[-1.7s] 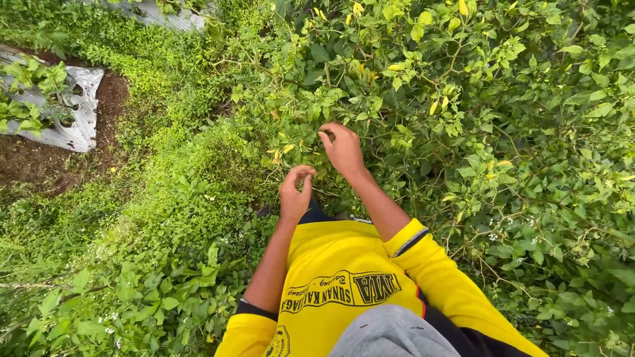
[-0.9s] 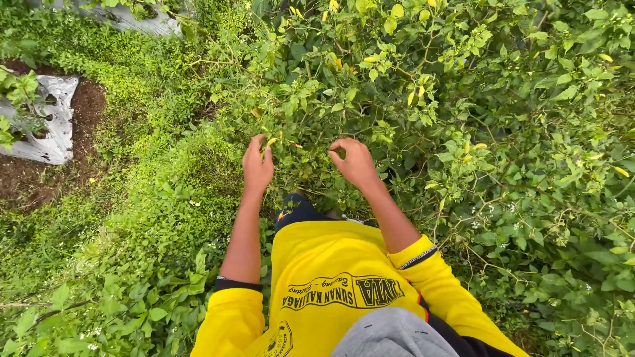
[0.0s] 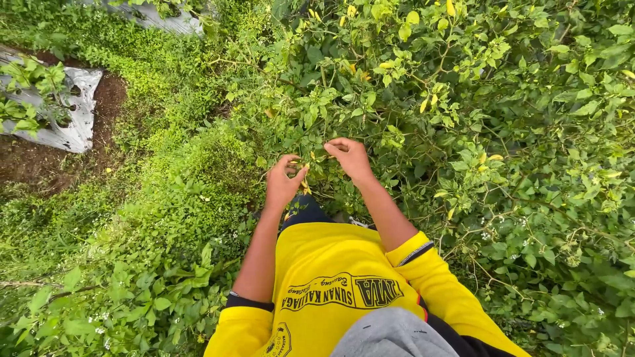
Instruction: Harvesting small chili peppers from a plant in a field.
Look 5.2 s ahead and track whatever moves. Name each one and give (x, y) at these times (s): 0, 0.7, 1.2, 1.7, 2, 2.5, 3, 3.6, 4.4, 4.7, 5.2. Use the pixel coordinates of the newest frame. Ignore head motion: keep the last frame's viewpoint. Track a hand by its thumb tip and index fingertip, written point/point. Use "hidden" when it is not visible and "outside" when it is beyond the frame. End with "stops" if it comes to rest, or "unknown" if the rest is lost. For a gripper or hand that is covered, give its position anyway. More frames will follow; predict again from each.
chili branch with yellow peppers: (306, 174) (304, 175) (300, 165) (294, 161) (294, 163) (296, 165) (290, 164) (285, 161) (284, 162) (283, 163) (290, 164)
left hand: (306, 169)/(300, 158) (296, 174)/(290, 160) (292, 163)/(289, 146) (286, 157)/(287, 137) (287, 158)/(291, 138) (285, 160)/(293, 140) (278, 157)/(287, 138) (272, 156)/(283, 137) (272, 159)/(282, 140) (272, 159)/(282, 141) (283, 160)/(290, 141)
right hand: (327, 144)/(326, 143) (326, 148)/(328, 138) (327, 146)/(330, 138) (332, 139)/(327, 135) (340, 149)/(345, 140) (318, 163)/(313, 156) (304, 161)/(303, 158) (306, 160)/(302, 150) (295, 163)/(296, 160) (294, 163)/(298, 161) (312, 170)/(317, 164)

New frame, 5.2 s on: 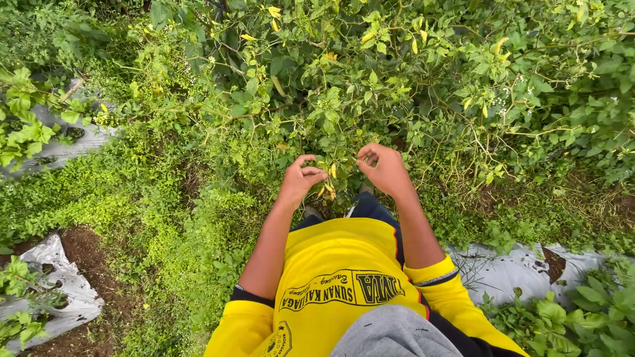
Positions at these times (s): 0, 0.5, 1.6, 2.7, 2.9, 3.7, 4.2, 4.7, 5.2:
chili branch with yellow peppers: (332, 176) (345, 179) (347, 178) (353, 180) (354, 179) (351, 179) stops
left hand: (327, 177)/(316, 158) (341, 176)/(331, 158) (342, 176)/(332, 160) (350, 181)/(343, 164) (348, 181)/(340, 162) (345, 177)/(335, 158) stops
right hand: (360, 165)/(359, 158) (342, 185)/(346, 180) (370, 178)/(367, 172) (355, 185)/(363, 194) (358, 185)/(365, 195) (364, 186)/(358, 182) (355, 190)/(357, 183) (354, 188)/(353, 192) (358, 191)/(368, 206)

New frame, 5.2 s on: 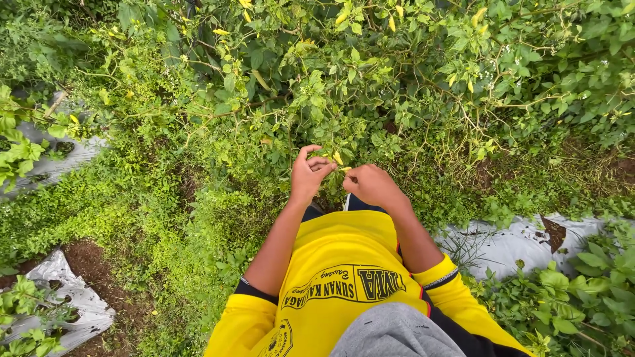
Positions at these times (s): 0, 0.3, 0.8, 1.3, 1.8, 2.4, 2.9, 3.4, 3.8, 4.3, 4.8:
chili branch with yellow peppers: (339, 164) (338, 174) (328, 181) (322, 181) (316, 178) (316, 176) (321, 179) (323, 178) (335, 166) (341, 160) (342, 160)
left hand: (334, 165)/(321, 149) (331, 175)/(319, 149) (322, 183)/(308, 152) (314, 186)/(299, 153) (310, 185)/(300, 159) (311, 184)/(301, 160) (314, 179)/(306, 165) (316, 177)/(313, 165) (324, 169)/(322, 156) (332, 160)/(329, 154) (334, 159)/(329, 157)
right hand: (349, 180)/(360, 194) (360, 161)/(362, 156) (345, 156)/(344, 153) (322, 166)/(317, 162) (321, 179)/(308, 169) (320, 179)/(308, 170) (334, 157)/(325, 147) (332, 190)/(326, 188) (332, 198)/(336, 181) (335, 174)/(335, 169) (336, 170)/(338, 164)

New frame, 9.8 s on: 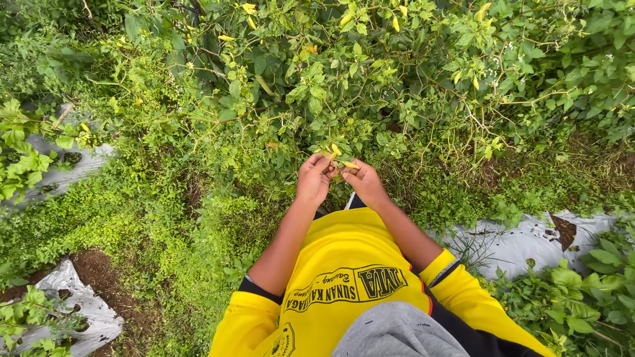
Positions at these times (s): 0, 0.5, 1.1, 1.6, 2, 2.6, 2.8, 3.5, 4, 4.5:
chili branch with yellow peppers: (340, 159) (340, 162) (334, 170) (336, 174) (337, 175) (339, 179) (340, 180) (307, 167) (307, 164) (299, 159)
leafy green chili sprig: hidden hidden hidden hidden hidden hidden hidden (367, 138) (358, 127) (358, 127)
left hand: (331, 154)/(328, 157) (331, 156)/(328, 157) (328, 160)/(326, 162) (330, 164)/(329, 166) (332, 166)/(330, 167) (336, 171)/(333, 170) (337, 171)/(336, 171) (302, 159)/(302, 158) (297, 158)/(301, 155) (296, 167)/(304, 164)
right hand: (342, 172)/(340, 171) (335, 182)/(334, 179) (343, 172)/(338, 168) (339, 176)/(339, 170) (340, 176)/(339, 170) (339, 178)/(340, 169) (342, 177)/(341, 171) (366, 159)/(367, 154) (351, 130)/(356, 123) (352, 131)/(356, 131)

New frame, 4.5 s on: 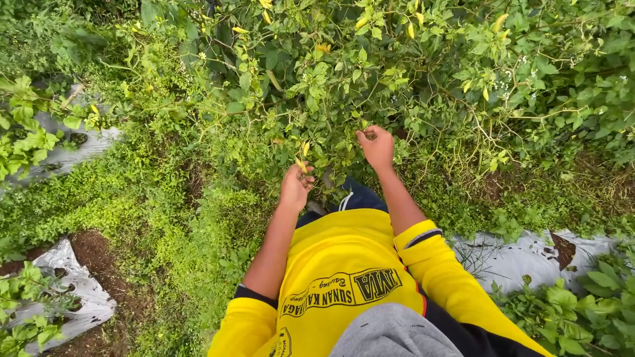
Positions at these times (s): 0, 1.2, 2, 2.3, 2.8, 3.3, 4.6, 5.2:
leafy green chili sprig: (364, 130) (357, 131) (352, 139) (350, 138) (349, 137) (345, 142) (346, 139) (342, 138)
left hand: (299, 165)/(307, 163) (338, 140)/(338, 137) (345, 144)/(345, 143) (343, 145)/(344, 144) (334, 148)/(331, 133) (342, 153)/(333, 147) (344, 151)/(334, 154) (338, 148)/(335, 149)
right hand: (358, 133)/(362, 133) (368, 139)/(369, 128) (348, 150)/(352, 142) (346, 151)/(350, 144) (361, 148)/(363, 140) (351, 152)/(351, 144) (358, 150)/(362, 139) (355, 153)/(351, 147)

